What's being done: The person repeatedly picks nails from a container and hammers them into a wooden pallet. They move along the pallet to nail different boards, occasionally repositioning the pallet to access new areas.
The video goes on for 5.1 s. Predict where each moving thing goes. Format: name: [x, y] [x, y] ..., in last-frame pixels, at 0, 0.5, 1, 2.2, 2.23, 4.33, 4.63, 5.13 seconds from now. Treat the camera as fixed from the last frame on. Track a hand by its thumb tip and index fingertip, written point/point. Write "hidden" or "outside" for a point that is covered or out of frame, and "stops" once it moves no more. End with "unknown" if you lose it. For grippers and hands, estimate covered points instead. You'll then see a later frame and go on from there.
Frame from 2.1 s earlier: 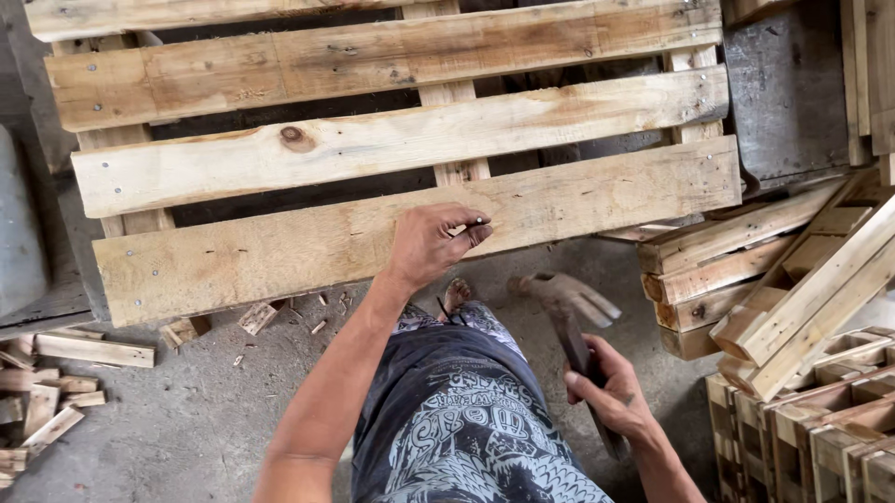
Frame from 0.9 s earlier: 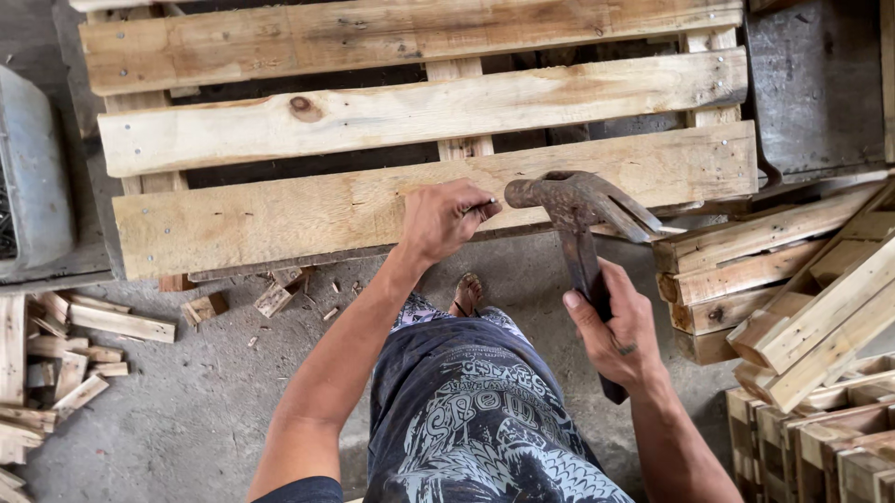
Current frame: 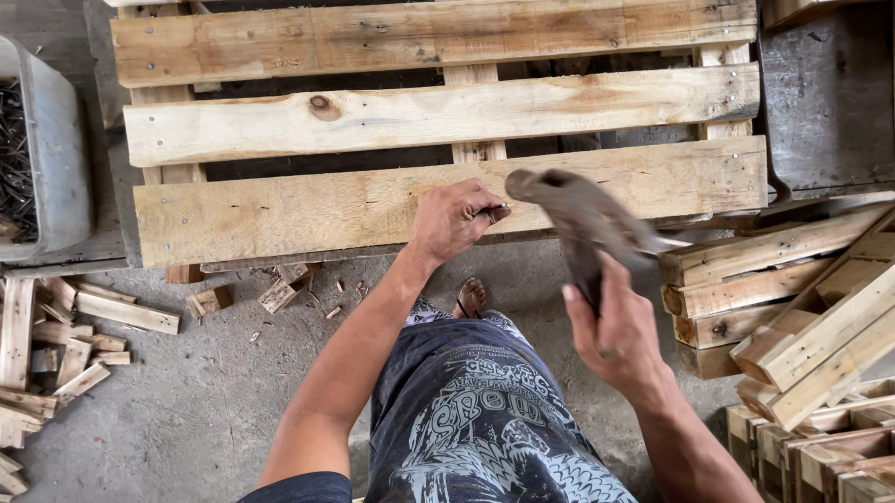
claw hammer: [585, 245] [834, 350] [810, 341] [577, 238] [547, 240] [534, 224] [718, 158] [538, 214]
handful of nails: [482, 211] hidden hidden [444, 182] [444, 183] [417, 160] [413, 164] [389, 186]
left hand: [499, 212]/[499, 211] [430, 158]/[451, 180] [426, 159]/[454, 182] [424, 164]/[454, 179] [423, 163]/[453, 178] [381, 141]/[419, 148] [383, 153]/[419, 157] [372, 161]/[387, 164]
right hand: [571, 290]/[588, 255] [730, 339]/[768, 317] [882, 347]/[827, 320] [568, 276]/[580, 277] [564, 277]/[576, 279] [548, 258]/[565, 258] [597, 247]/[604, 244] [555, 257]/[572, 253]

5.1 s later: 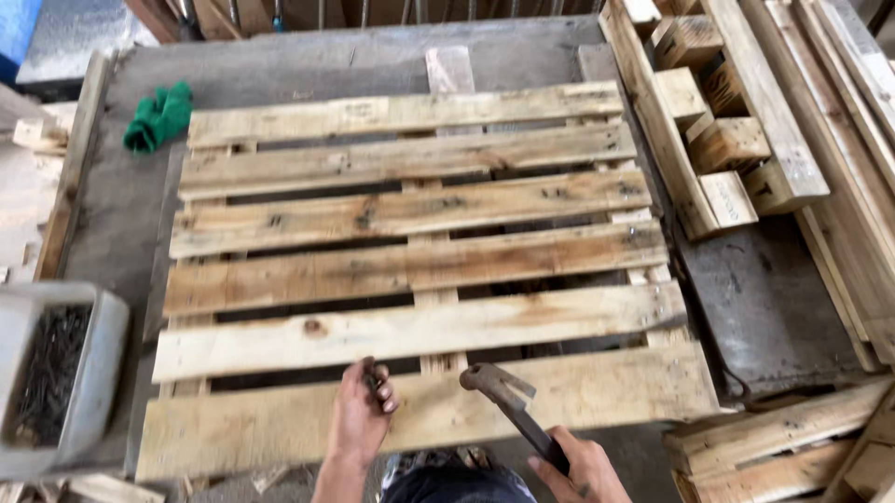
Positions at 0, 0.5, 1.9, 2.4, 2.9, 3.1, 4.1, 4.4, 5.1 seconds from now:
claw hammer: [515, 409] [480, 154] [395, 110] [411, 96] [503, 152] [495, 173] [509, 164] [492, 113] [466, 84]
handful of nails: [375, 384] hidden [362, 272] [355, 270] [380, 238] [389, 203] [408, 122] stops
left hand: [361, 362]/[374, 364] [396, 284]/[401, 273] [363, 272]/[365, 262] [360, 271]/[353, 259] [371, 228]/[376, 216] [377, 189]/[384, 180] [416, 117]/[418, 115] [421, 119]/[423, 118] [423, 120]/[424, 116]
right hand: [534, 458]/[551, 452] [499, 188]/[504, 184] [422, 111]/[425, 110] [440, 104]/[447, 103] [495, 182]/[507, 173] [490, 210]/[503, 197] [498, 201]/[513, 188] [489, 155]/[499, 131] [468, 128]/[477, 99]

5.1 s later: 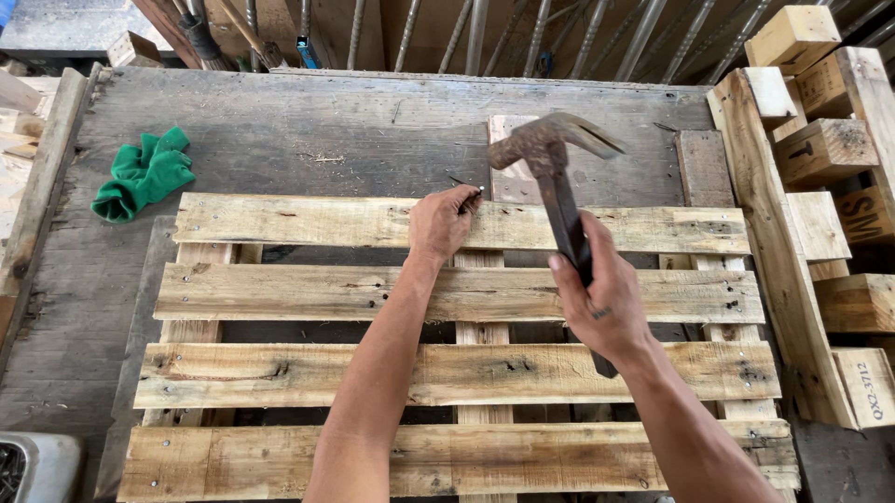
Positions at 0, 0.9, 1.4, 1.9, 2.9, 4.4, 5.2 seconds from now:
claw hammer: [559, 200] [538, 218] [538, 214] [560, 220] [531, 222] [653, 251] [557, 242]
handful of nails: [467, 203] [468, 211] [436, 189] [435, 185] [438, 183] [431, 178] [410, 222]
single nail: [480, 193] [481, 203] [482, 211] [482, 211] [482, 211] hidden hidden
left hand: [478, 200]/[480, 193] [480, 210]/[481, 206] [435, 192]/[433, 157] [434, 185]/[429, 156] [438, 186]/[429, 150] [431, 177]/[425, 158] [401, 191]/[410, 187]
right hand: [555, 262]/[570, 219] [544, 265]/[550, 220] [547, 260]/[552, 211] [564, 258]/[571, 224] [553, 253]/[559, 231] [602, 261]/[610, 240] [564, 291]/[585, 289]

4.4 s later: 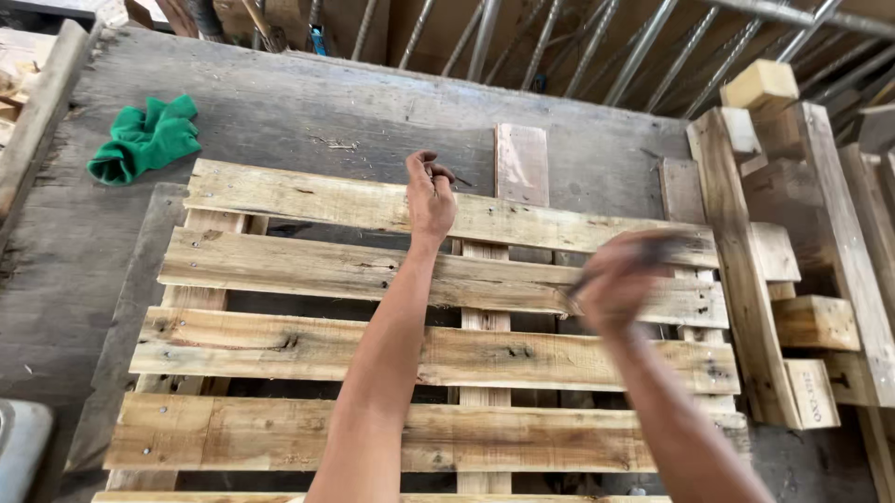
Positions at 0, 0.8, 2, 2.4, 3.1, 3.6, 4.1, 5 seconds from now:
claw hammer: [643, 254] [549, 246] [549, 260] [575, 224] [799, 331] [860, 358] [814, 302] [549, 242]
handful of nails: [435, 175] [413, 213] [460, 215] [468, 218] [435, 222] [407, 226] stops
left hand: [436, 173]/[431, 155] [408, 183]/[417, 180] [470, 212]/[472, 205] [482, 217]/[481, 214] [414, 229]/[409, 202] [415, 223]/[401, 202] [418, 222]/[412, 209] [420, 213]/[415, 202]
right hand: [598, 260]/[605, 243] [552, 291]/[571, 291] [552, 302]/[570, 305] [554, 281]/[564, 282] [673, 292]/[676, 284] [775, 334]/[747, 315] [760, 299]/[738, 292] [551, 291]/[569, 286]

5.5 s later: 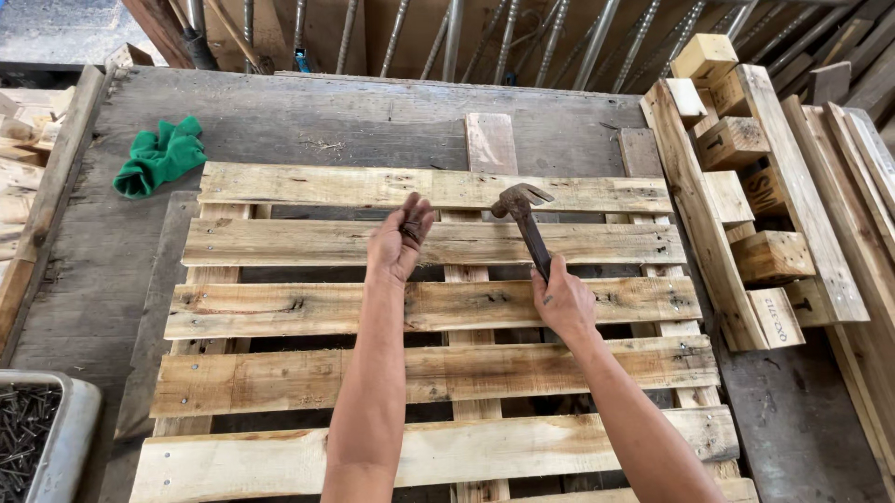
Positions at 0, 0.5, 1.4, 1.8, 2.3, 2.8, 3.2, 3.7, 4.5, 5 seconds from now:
claw hammer: [531, 235] [526, 235] [526, 234] [530, 235] [574, 193] [544, 219] [534, 247] [519, 256] [604, 191] [524, 271]
handful of nails: [411, 228] [433, 235] [436, 222] [449, 228] [447, 231] [449, 229] [409, 208] [410, 213] [418, 216] [441, 236]
single nail: hidden [449, 226] [459, 222] [464, 220] [461, 225] [464, 229] [466, 234] [466, 234] hidden hidden
left hand: [400, 212]/[414, 201] [437, 215]/[439, 210] [446, 231]/[448, 224] [467, 230]/[464, 222] [462, 230]/[463, 223] [461, 231]/[460, 208] [413, 200]/[415, 195] [423, 207]/[416, 200] [432, 205]/[433, 200] [455, 237]/[451, 234]
right hand: [534, 272]/[554, 271] [529, 270]/[548, 270] [530, 272]/[550, 275] [532, 273]/[551, 275] [562, 257]/[576, 264] [546, 275]/[557, 280] [533, 285]/[547, 290] [519, 297]/[533, 299] [564, 264]/[569, 262] [525, 313]/[545, 316]

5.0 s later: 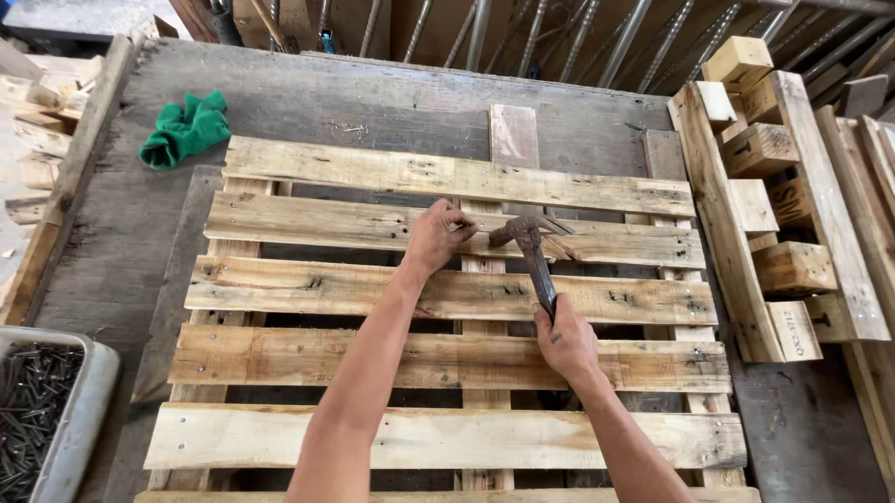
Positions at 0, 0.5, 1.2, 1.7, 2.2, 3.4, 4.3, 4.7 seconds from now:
claw hammer: [537, 265] [533, 265] [538, 258] [759, 315] [771, 311] [546, 279] stops
handful of nails: [457, 225] [462, 224] [468, 238] [422, 207] [431, 207] [434, 209] [446, 257] [473, 268]
left hand: [471, 227]/[467, 224] [475, 229]/[477, 224] [480, 238]/[481, 235] [432, 205]/[426, 191] [430, 202]/[434, 198] [442, 218]/[438, 192] [463, 258]/[465, 249] [484, 265]/[483, 260]
right hand: [536, 307]/[555, 311] [530, 304]/[544, 315] [538, 302]/[550, 302] [616, 296]/[621, 288] [668, 316]/[660, 298] [547, 318]/[567, 322] [542, 320]/[563, 325] [541, 323]/[561, 331]

